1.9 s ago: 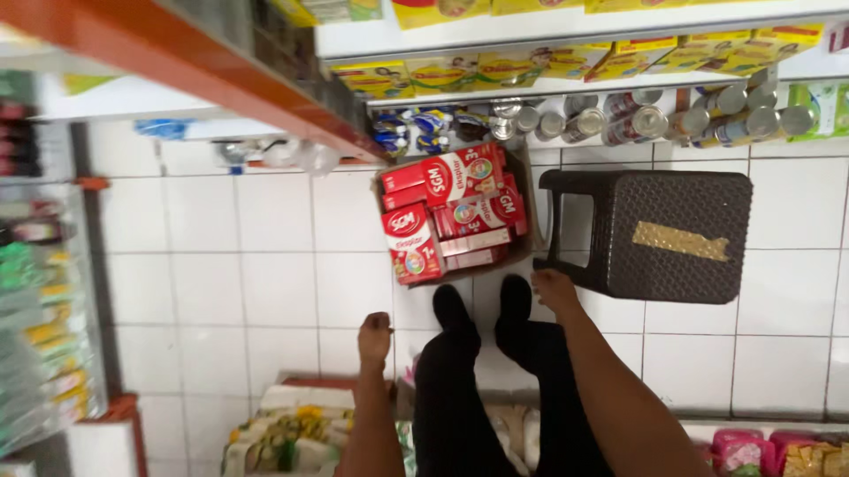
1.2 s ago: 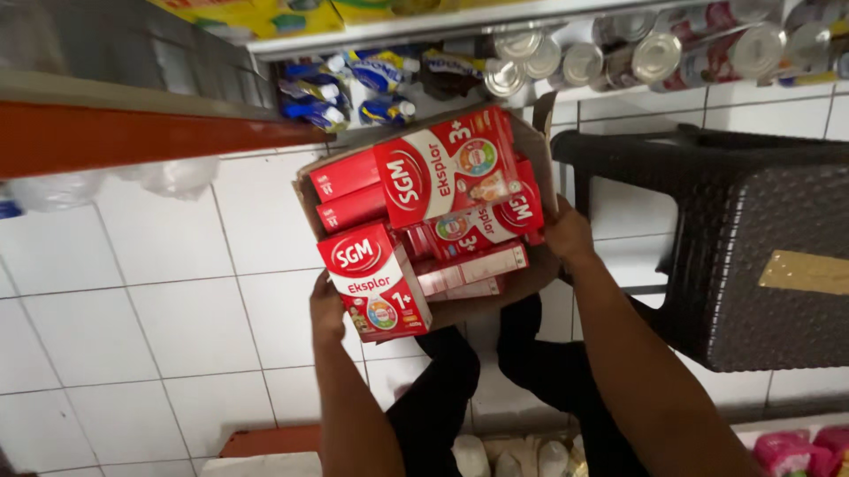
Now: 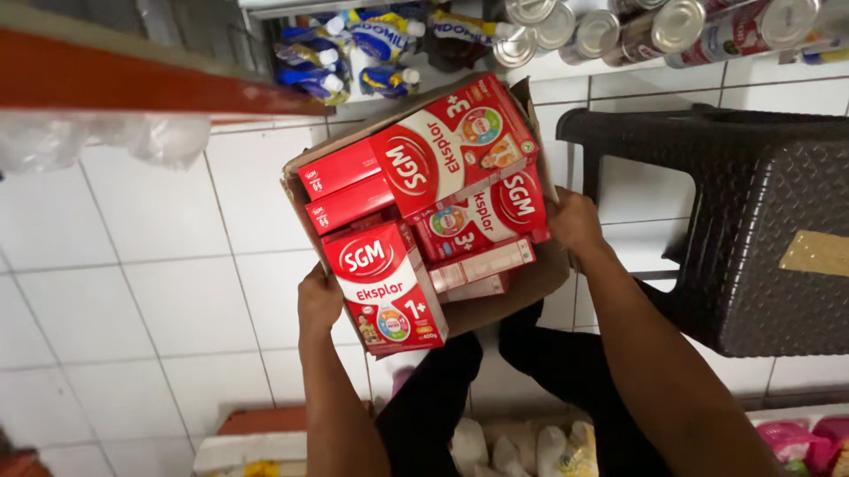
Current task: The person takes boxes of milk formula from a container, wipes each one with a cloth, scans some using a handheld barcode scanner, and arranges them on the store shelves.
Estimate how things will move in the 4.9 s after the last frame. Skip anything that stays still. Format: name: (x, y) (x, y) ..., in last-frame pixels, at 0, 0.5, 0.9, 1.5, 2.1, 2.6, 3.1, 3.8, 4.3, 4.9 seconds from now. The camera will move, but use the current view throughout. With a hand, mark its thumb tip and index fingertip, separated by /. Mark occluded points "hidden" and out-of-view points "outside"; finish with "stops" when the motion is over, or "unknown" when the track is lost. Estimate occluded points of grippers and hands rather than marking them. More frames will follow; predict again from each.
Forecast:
cardboard carton of red formula boxes: (424, 212) (445, 410) outside outside hidden hidden hidden hidden hidden hidden
red SGM Eksplor 1+ box: (383, 289) outside outside outside outside outside outside outside hidden hidden
left hand: (333, 270)/(337, 261) (275, 425)/(271, 403) (441, 428)/(463, 387) (689, 238)/(672, 202) (822, 353)/(807, 309) (781, 343)/(767, 306) outside outside outside outside
right hand: (544, 199)/(546, 190) (590, 325)/(580, 294) (812, 425)/(802, 401) outside outside (825, 439)/(811, 410) outside outside outside outside

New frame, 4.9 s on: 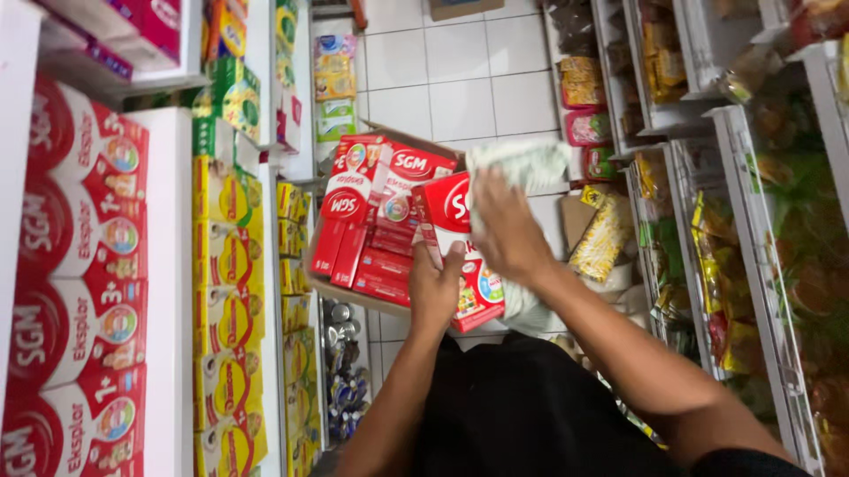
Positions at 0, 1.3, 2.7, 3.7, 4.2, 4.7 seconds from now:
red SGM Eksplor 1+ box: (467, 249) (431, 168) outside (485, 403) (466, 352) (469, 324)
green and white checked cloth: (520, 199) (549, 147) outside outside outside (638, 418)
left hand: (456, 243)/(445, 240) (409, 191)/(412, 184) outside (463, 413)/(413, 419) (453, 382)/(421, 363) (448, 342)/(423, 355)
right hand: (476, 234)/(482, 180) (523, 136)/(496, 145) outside (505, 422)/(428, 376) (519, 353)/(474, 375) (507, 301)/(446, 300)

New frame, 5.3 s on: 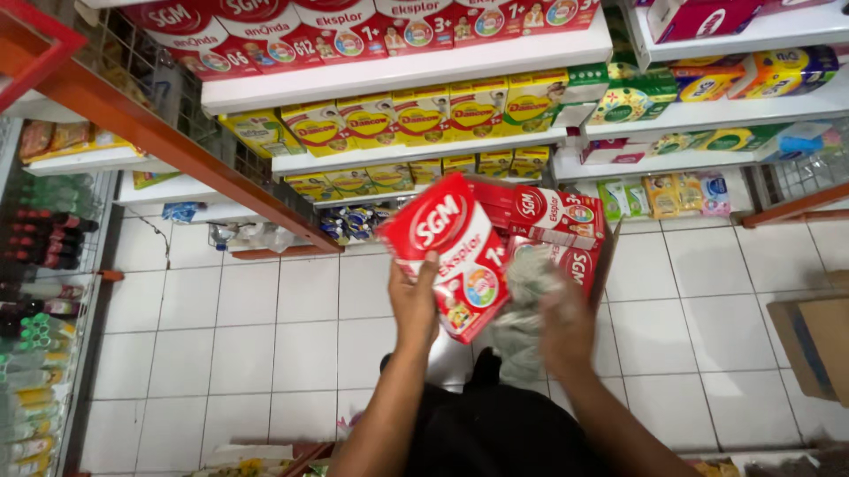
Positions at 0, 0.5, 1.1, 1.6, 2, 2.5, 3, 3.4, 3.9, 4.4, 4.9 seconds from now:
red SGM Eksplor 1+ box: (454, 258) (478, 259) (522, 268) (527, 273) (542, 261) (525, 256) (523, 256) (524, 256) (534, 247) (555, 287) (546, 304)
green and white checked cloth: (528, 307) (506, 282) (556, 255) (567, 245) (567, 262) (564, 244) (563, 259) (590, 279) (539, 282) (602, 240) (604, 258)
left hand: (434, 257)/(424, 242) (457, 254)/(452, 241) (502, 259)/(494, 239) (511, 259)/(506, 238) (507, 247)/(511, 237) (499, 248)/(497, 225) (499, 241)/(499, 221) (496, 233)/(496, 214) (466, 219)/(484, 199) (551, 285)/(543, 253) (552, 298)/(541, 274)
right hand: (550, 292)/(546, 262) (462, 332)/(474, 278) (507, 292)/(527, 245) (524, 272)/(546, 227) (498, 304)/(522, 258) (492, 282)/(527, 232) (510, 294)/(528, 252) (533, 302)/(555, 263) (472, 355)/(489, 295) (579, 259)/(564, 230) (603, 251)/(575, 239)

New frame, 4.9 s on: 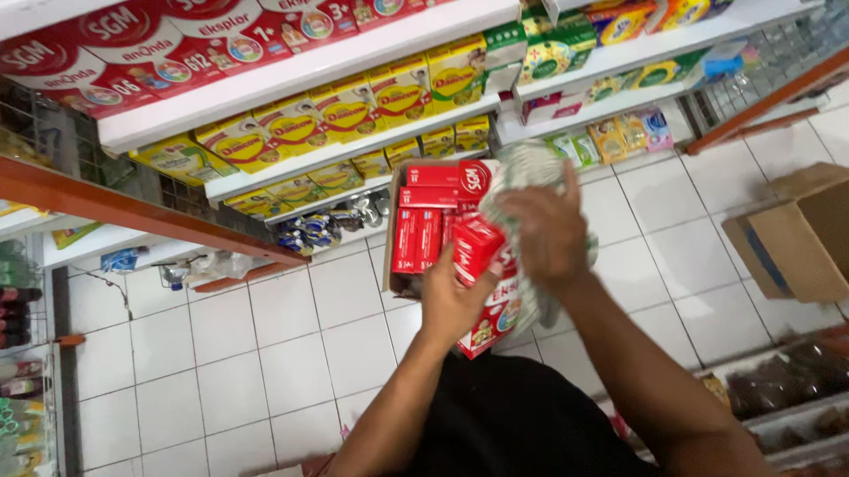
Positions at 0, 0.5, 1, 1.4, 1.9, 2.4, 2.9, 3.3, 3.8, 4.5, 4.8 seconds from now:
red SGM Eksplor 1+ box: (494, 276) (414, 237) (500, 267) (473, 232) (441, 185) (413, 220) (423, 231) (415, 232) (417, 261) (423, 285) (392, 268)
green and white checked cloth: (531, 219) (502, 285) (556, 294) (500, 301) (457, 236) (423, 235) (426, 233) (421, 251) (440, 263) (453, 261) (447, 296)
left hand: (497, 268)/(483, 247) (369, 233)/(381, 213) (480, 237)/(458, 220) (492, 234)/(489, 221) (464, 198)/(485, 190) (432, 223)/(458, 215) (441, 235)/(468, 227) (434, 231)/(462, 220) (434, 248)/(463, 232) (405, 268)/(402, 250) (368, 250)/(375, 241)
right hand: (527, 214)/(502, 206) (499, 257)/(491, 233) (543, 256)/(562, 229) (500, 282)/(503, 254) (421, 246)/(471, 216) (391, 260)/(436, 223) (389, 266)/(433, 220) (389, 282)/(426, 233) (409, 297)/(436, 243) (438, 238)/(434, 237) (417, 267)/(414, 261)

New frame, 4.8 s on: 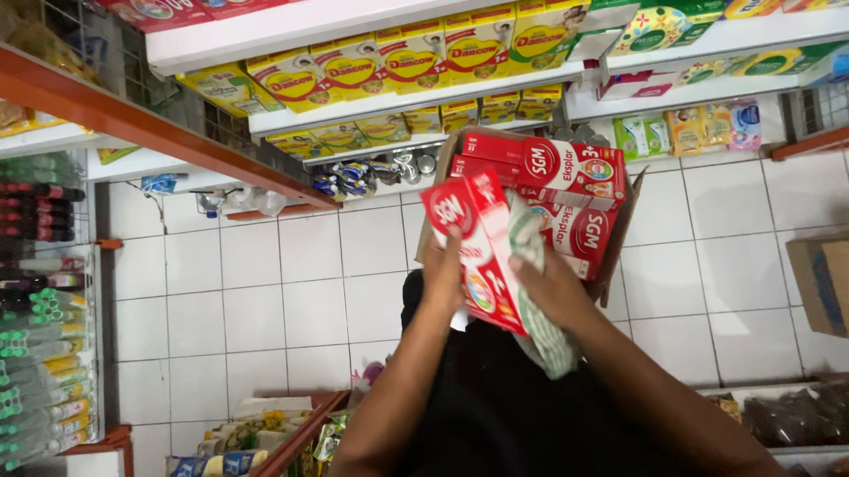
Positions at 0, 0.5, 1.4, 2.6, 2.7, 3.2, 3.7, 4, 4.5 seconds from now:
red SGM Eksplor 1+ box: (480, 252) (503, 227) (470, 214) (398, 162) (408, 159) (386, 157) (439, 200) (511, 222) (587, 241)
green and white checked cloth: (536, 291) (551, 291) (519, 209) (541, 266) stops
left hand: (456, 229)/(460, 219) (495, 202)/(483, 187) (440, 214)/(444, 196) (343, 162)/(367, 147) (354, 156)/(371, 141) (356, 169)/(353, 154) (421, 179)/(432, 176) (506, 204)/(511, 209) (579, 211)/(578, 210)
right hand: (514, 259)/(506, 248) (550, 255)/(543, 235) (482, 259)/(490, 208) (526, 191)/(526, 170) (503, 188)/(495, 163) (421, 198)/(442, 162) (465, 260)/(480, 228) (557, 300)/(539, 306) (627, 343)/(602, 362)

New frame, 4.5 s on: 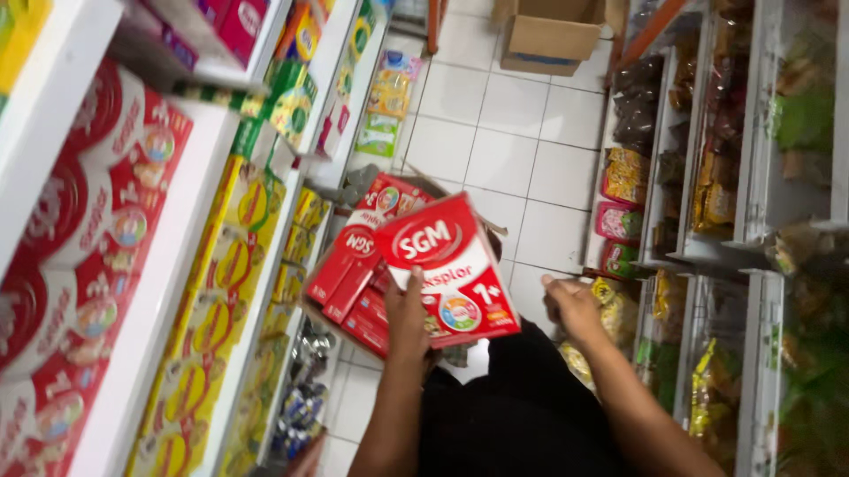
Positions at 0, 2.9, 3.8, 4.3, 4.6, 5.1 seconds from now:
red SGM Eksplor 1+ box: (446, 270) (422, 274) outside outside outside (309, 386)
black handheld barcode scanner: hidden (438, 77) (428, 372) (445, 389) (451, 406) (445, 376)
left hand: (416, 267)/(417, 259) (403, 290)/(404, 298) outside/(338, 449) outside outside/(256, 435) (293, 430)/(307, 389)
right hand: (547, 278)/(554, 306) (442, 98)/(444, 99) (458, 398)/(448, 390) (477, 421)/(468, 415) (484, 438)/(471, 431) (474, 400)/(452, 378)

